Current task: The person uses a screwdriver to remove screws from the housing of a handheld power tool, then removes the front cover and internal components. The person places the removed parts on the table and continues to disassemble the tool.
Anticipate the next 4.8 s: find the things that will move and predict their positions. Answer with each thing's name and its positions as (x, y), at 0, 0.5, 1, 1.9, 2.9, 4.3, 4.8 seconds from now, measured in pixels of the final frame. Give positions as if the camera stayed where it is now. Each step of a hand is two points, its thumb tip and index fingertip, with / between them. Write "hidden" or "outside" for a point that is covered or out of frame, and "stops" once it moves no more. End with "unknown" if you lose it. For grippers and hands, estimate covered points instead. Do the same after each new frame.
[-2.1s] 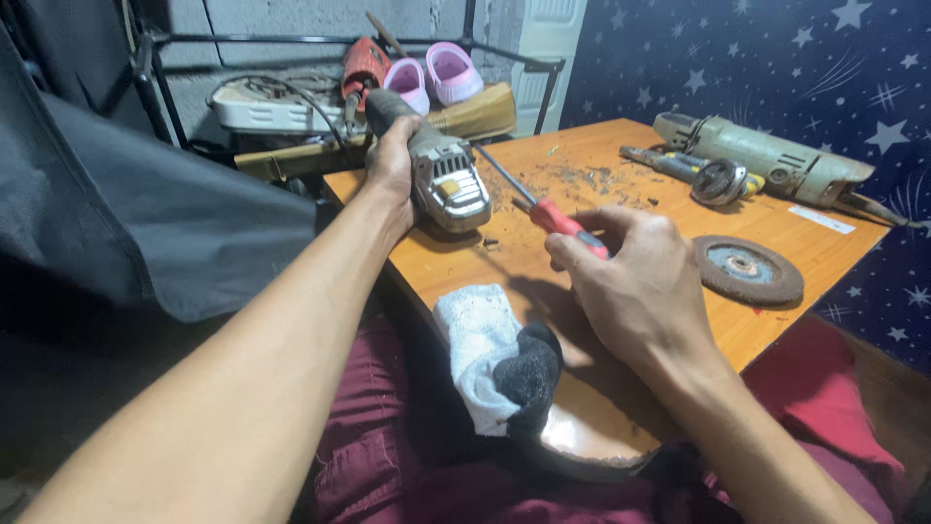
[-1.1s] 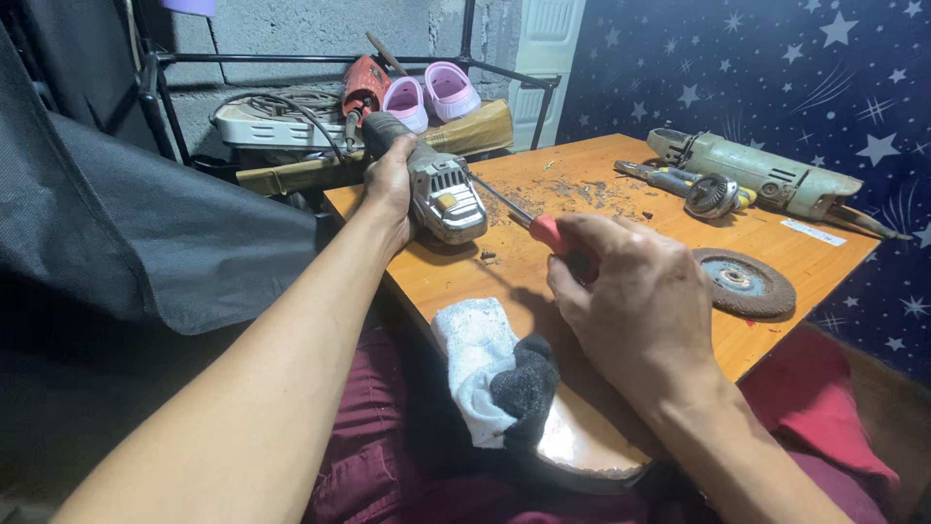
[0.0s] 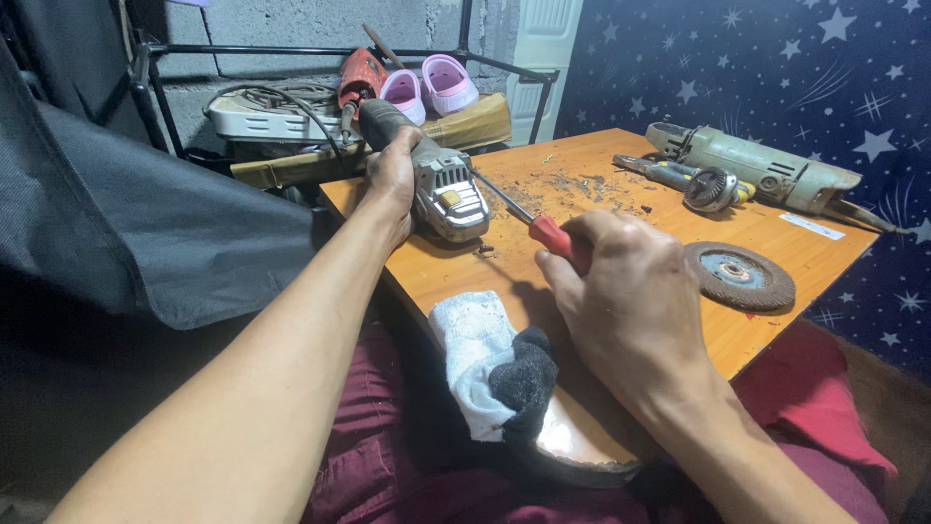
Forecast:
right hand: (544, 253)/(567, 240) (541, 266)/(560, 255) (533, 260)/(556, 243) (528, 266)/(552, 246) (535, 264)/(556, 234) (527, 259)/(547, 227) (526, 265)/(543, 251)

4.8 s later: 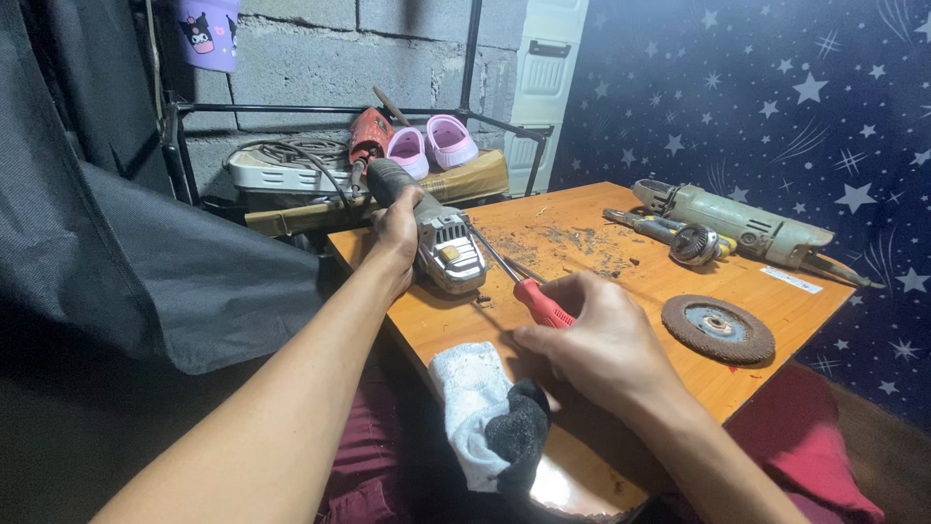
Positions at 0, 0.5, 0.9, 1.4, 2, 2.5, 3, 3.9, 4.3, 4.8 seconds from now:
right hand: (523, 322)/(539, 308) (531, 312)/(548, 293) (526, 309)/(531, 316) (540, 313)/(553, 310) (531, 315)/(550, 295) (519, 318)/(542, 284) (531, 312)/(542, 299) (524, 309)/(524, 302) (525, 299)/(521, 304) (520, 306)/(520, 287)

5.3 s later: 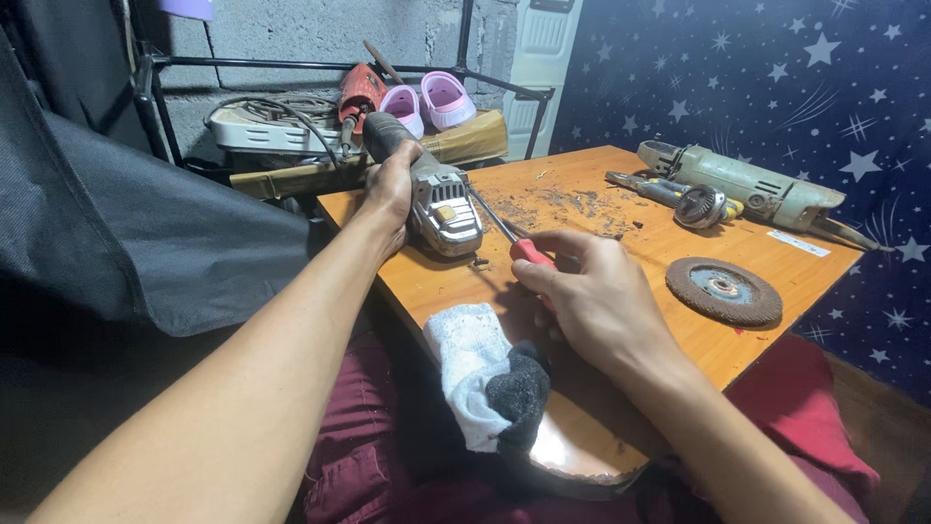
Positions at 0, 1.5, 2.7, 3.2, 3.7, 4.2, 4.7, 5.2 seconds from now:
right hand: (521, 270)/(524, 251) (524, 261)/(527, 255) (512, 280)/(529, 218) (522, 271)/(529, 238) (516, 275)/(529, 225) (519, 274)/(538, 224) (515, 269)/(524, 228) (512, 274)/(519, 231)

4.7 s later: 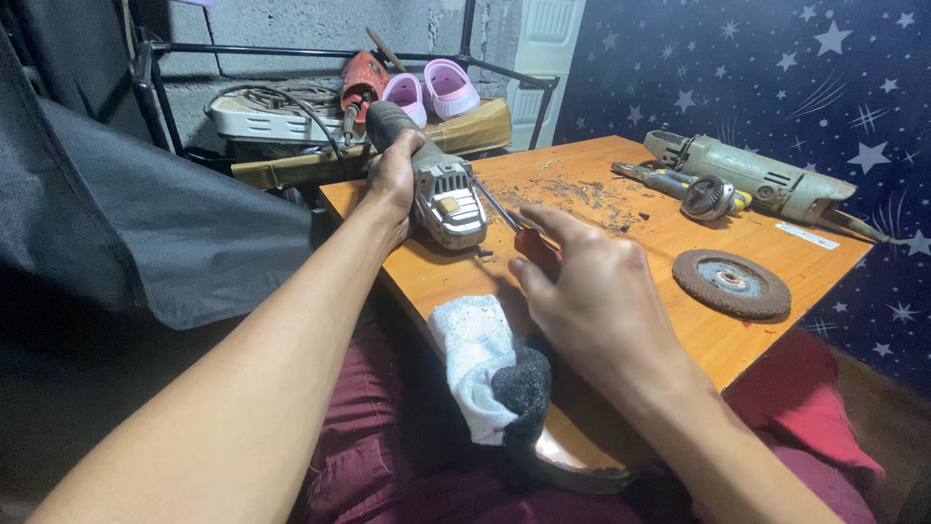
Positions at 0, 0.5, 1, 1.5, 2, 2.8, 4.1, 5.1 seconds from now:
right hand: (522, 260)/(531, 219) (518, 266)/(525, 222) (523, 251)/(523, 273) (521, 246)/(514, 269) (528, 261)/(541, 253) (530, 255)/(535, 238) (526, 245)/(529, 229) (531, 262)/(541, 220)

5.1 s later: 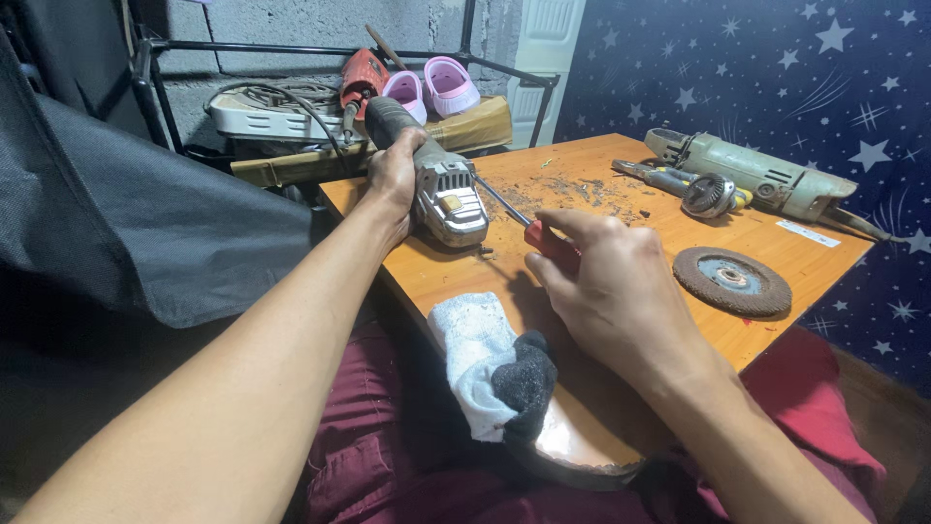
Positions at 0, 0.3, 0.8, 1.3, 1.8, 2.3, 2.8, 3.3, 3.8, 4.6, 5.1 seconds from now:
dark gray angle grinder with silver head: (435, 173) (435, 172) (436, 176) (435, 175) (436, 174) (438, 171) (434, 174) (434, 173) (432, 174) (449, 157) (459, 153)
red-handled screwdriver: (540, 236) (530, 238) (527, 239) (524, 239) (520, 236) (531, 249) (617, 193) (579, 223) (579, 233) stops
left hand: (419, 134)/(430, 144) (421, 133)/(431, 144) (424, 133)/(433, 144) (427, 135)/(433, 144) (426, 133)/(433, 144) (429, 129)/(436, 141) (422, 126)/(429, 138) (419, 131)/(430, 144) (415, 129)/(431, 142) (437, 103)/(457, 128) (413, 100)/(474, 120)
right hand: (532, 257)/(542, 215) (523, 245)/(524, 238) (521, 230)/(513, 227) (528, 252)/(525, 229) (516, 241)/(513, 212) (531, 236)/(507, 239) (607, 202)/(615, 185) (583, 218)/(592, 215) (639, 241)/(640, 227) (660, 212)/(648, 205) (692, 202)/(734, 196)

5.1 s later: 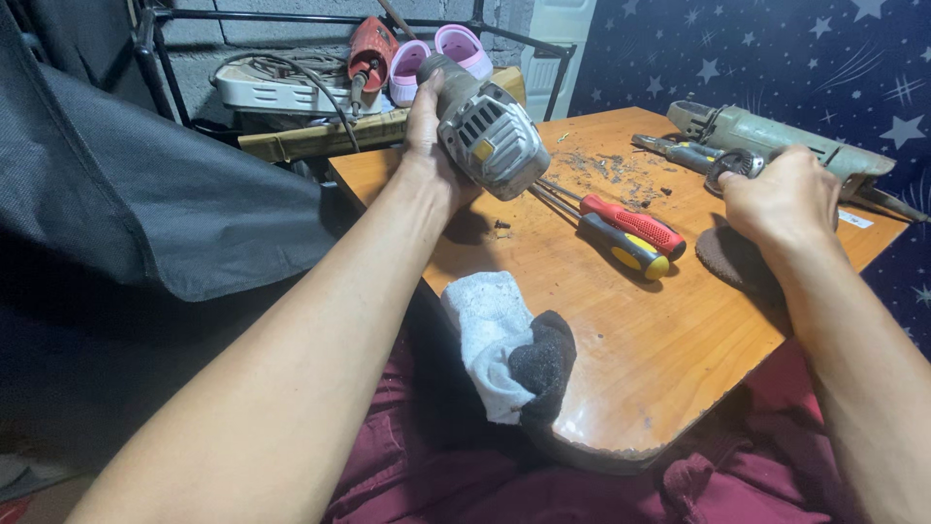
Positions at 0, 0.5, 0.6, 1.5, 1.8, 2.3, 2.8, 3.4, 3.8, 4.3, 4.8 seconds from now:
dark gray angle grinder with silver head: (477, 124) (489, 130) (485, 124) (458, 122) (451, 121) (451, 125) (442, 120) (456, 118) (455, 115) stops
round metal gear and spindle assembly: (732, 172) (729, 173) (729, 173) (690, 117) (640, 107) (578, 162) (562, 161) (509, 187) (503, 182) stops
left hand: (429, 66)/(493, 89) (441, 90)/(489, 96) (439, 95)/(486, 94) (423, 87)/(477, 100) (419, 90)/(474, 107) (420, 97)/(470, 109) (402, 85)/(465, 105) (426, 75)/(475, 106) (425, 74)/(471, 104) (420, 70)/(470, 102) (418, 69)/(468, 102)
right hand: (720, 180)/(766, 173) (710, 184)/(754, 166) (715, 182)/(759, 169) (721, 132)/(699, 107) (701, 74)/(651, 105) (552, 170)/(587, 163) (531, 194)/(551, 169) (504, 217)/(520, 174) (491, 213)/(511, 167) (495, 220)/(514, 174) (489, 219)/(519, 172)

